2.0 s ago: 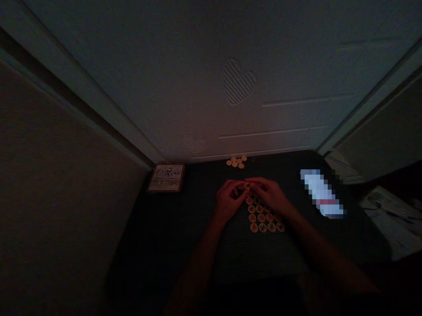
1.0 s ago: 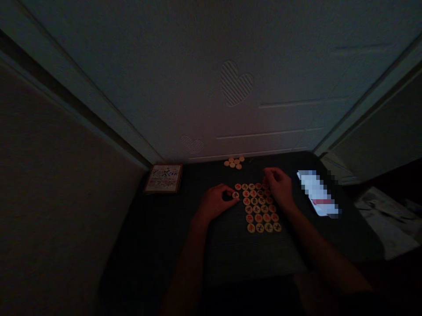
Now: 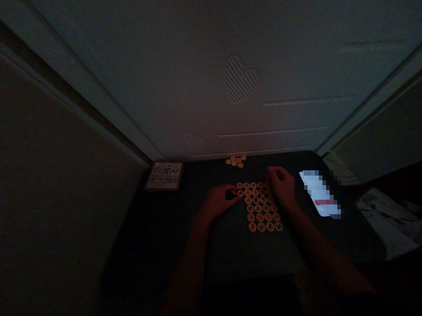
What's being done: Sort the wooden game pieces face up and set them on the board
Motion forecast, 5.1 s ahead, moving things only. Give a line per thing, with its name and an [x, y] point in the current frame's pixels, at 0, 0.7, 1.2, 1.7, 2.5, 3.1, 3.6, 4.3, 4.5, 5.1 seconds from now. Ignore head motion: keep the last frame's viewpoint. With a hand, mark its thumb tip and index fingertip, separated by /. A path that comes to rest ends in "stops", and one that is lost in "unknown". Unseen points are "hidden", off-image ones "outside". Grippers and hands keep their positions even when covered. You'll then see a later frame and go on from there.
round wooden piece with dark character: [243, 158] [243, 158] [243, 158] [243, 159] [247, 175] [245, 182] [244, 181] [246, 184] stops
left hand: [240, 198]/[239, 191] [241, 199]/[242, 185] [239, 198]/[241, 184] [228, 186]/[233, 180] [239, 186]/[237, 177] [245, 186]/[244, 182] [245, 185]/[242, 182] [244, 184]/[245, 185] [244, 185]/[245, 184] [246, 189]/[245, 185]
right hand: [269, 169]/[267, 171] [269, 168]/[267, 172] [267, 168]/[264, 168] [249, 164]/[241, 161] [250, 180]/[246, 175] [249, 186]/[245, 181] [248, 188]/[242, 180] [247, 191]/[241, 180] [247, 190]/[243, 181] [249, 186]/[243, 184]

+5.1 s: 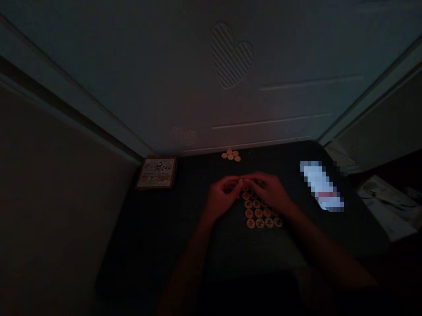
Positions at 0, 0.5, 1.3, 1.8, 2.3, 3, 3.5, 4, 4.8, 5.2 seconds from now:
round wooden piece with dark character: [241, 181] [237, 193] stops
round wooden piece with dark character: [224, 155] [224, 155] [224, 155] [224, 155] [224, 155] [221, 168] [225, 167] [244, 177] [238, 176] [235, 204]
left hand: [243, 184]/[242, 180] [238, 195]/[237, 193] [237, 202]/[237, 197] [231, 186]/[230, 184] [230, 167]/[231, 156] [224, 172]/[224, 166] [226, 168]/[225, 164] [243, 176]/[243, 173] [239, 177]/[236, 173] [237, 206]/[234, 204]
right hand: [246, 182]/[240, 180] [256, 174]/[250, 169] [258, 171]/[252, 168] [270, 160]/[266, 157] [272, 156]/[270, 161] [271, 156]/[268, 161] [271, 157]/[268, 162] [248, 182]/[243, 174] [259, 172]/[253, 168] [275, 159]/[272, 156]

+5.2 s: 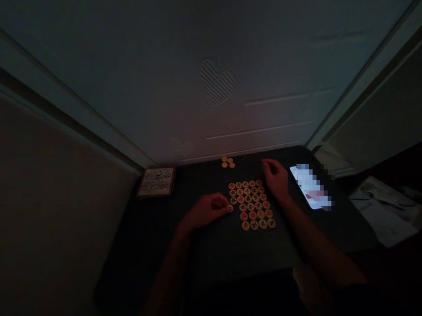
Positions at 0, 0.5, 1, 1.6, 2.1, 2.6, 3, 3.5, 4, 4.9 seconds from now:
round wooden piece with red character: [224, 165] [224, 165] [224, 165] [224, 165] [224, 165] [224, 165] [223, 168] [227, 175] [237, 181] [240, 184]
left hand: [231, 209]/[229, 208] [234, 212]/[233, 211] [233, 216]/[233, 208] [233, 214]/[233, 208] [234, 214]/[233, 208] [229, 191]/[232, 186] [225, 174]/[226, 168] [228, 178]/[228, 173] [238, 184]/[235, 181] [236, 182]/[236, 185]
right hand: [265, 164]/[262, 162] [263, 165]/[261, 163] [263, 165]/[260, 163] [262, 165]/[260, 164] [263, 164]/[260, 163] [263, 164]/[260, 163] [263, 164]/[260, 163] [260, 167]/[256, 165] [240, 187]/[237, 180] [239, 188]/[237, 185]

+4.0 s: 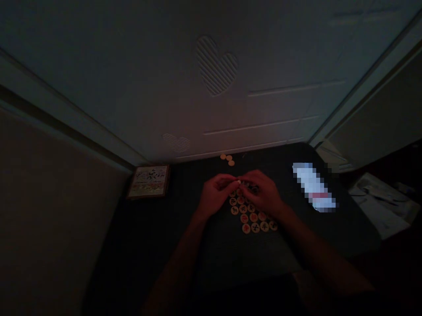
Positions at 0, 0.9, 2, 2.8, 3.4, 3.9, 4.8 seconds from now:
round wooden piece with red character: [238, 182] [241, 185] [239, 181] [235, 181] [235, 223] [236, 222] [237, 220]
left hand: [239, 184]/[236, 181] [237, 182]/[237, 185] [240, 188]/[238, 178] [237, 185]/[233, 180] [237, 225]/[239, 222] [235, 229]/[236, 223] [236, 228]/[239, 213]
right hand: [241, 188]/[237, 180] [240, 189]/[238, 186] [243, 184]/[239, 178] [246, 182]/[242, 180] [261, 166]/[258, 165] stops

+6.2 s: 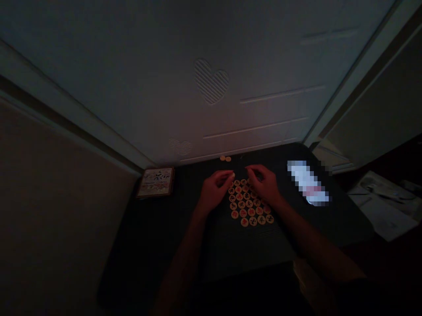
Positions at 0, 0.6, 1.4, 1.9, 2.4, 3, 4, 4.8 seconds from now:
round wooden piece with red character: [232, 176] [235, 179] [234, 178] [229, 180] [231, 211] [236, 225] stops
round wooden piece with dark character: [228, 159] [228, 159] [228, 159] [228, 159] [228, 159] [228, 159] [228, 159] [219, 172]
round pale wooden game piece: [222, 158] [222, 158] [222, 158] [222, 158] [222, 158] [222, 158] [222, 158] [214, 170]
left hand: [232, 178]/[232, 173] [233, 180]/[234, 180] [235, 182]/[232, 178] [231, 181]/[227, 181] [232, 216]/[233, 210] [236, 231]/[237, 223] [225, 184]/[228, 178] [220, 179]/[221, 174]
right hand: [248, 172]/[245, 169] [236, 183]/[234, 181] [239, 181]/[233, 177] [255, 168]/[250, 165] [267, 160]/[264, 159] [265, 161]/[263, 160] stops

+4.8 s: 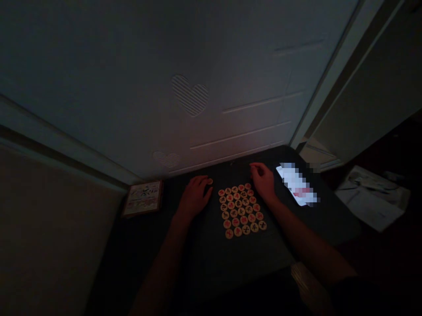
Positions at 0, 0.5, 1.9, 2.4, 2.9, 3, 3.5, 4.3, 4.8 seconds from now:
round wooden piece with dark character: [210, 182] [209, 186] [223, 191] [224, 194] [224, 191] [223, 191] [210, 192] [213, 194] [213, 194]
round pale wooden game piece: [204, 180] hidden hidden [198, 194] [198, 194] [198, 194] hidden hidden hidden
left hand: [211, 189]/[212, 183] [210, 188]/[212, 184] [226, 195]/[225, 188] [227, 198]/[228, 190] [223, 193]/[221, 189] [223, 193]/[222, 191] [209, 193]/[209, 190] [213, 195]/[213, 193] [212, 196]/[214, 194]
right hand: [253, 166]/[250, 165] [253, 167]/[250, 166] [232, 191]/[227, 187] [228, 195]/[224, 185] [227, 195]/[225, 185] [227, 195]/[226, 187] [244, 174]/[242, 173] stops

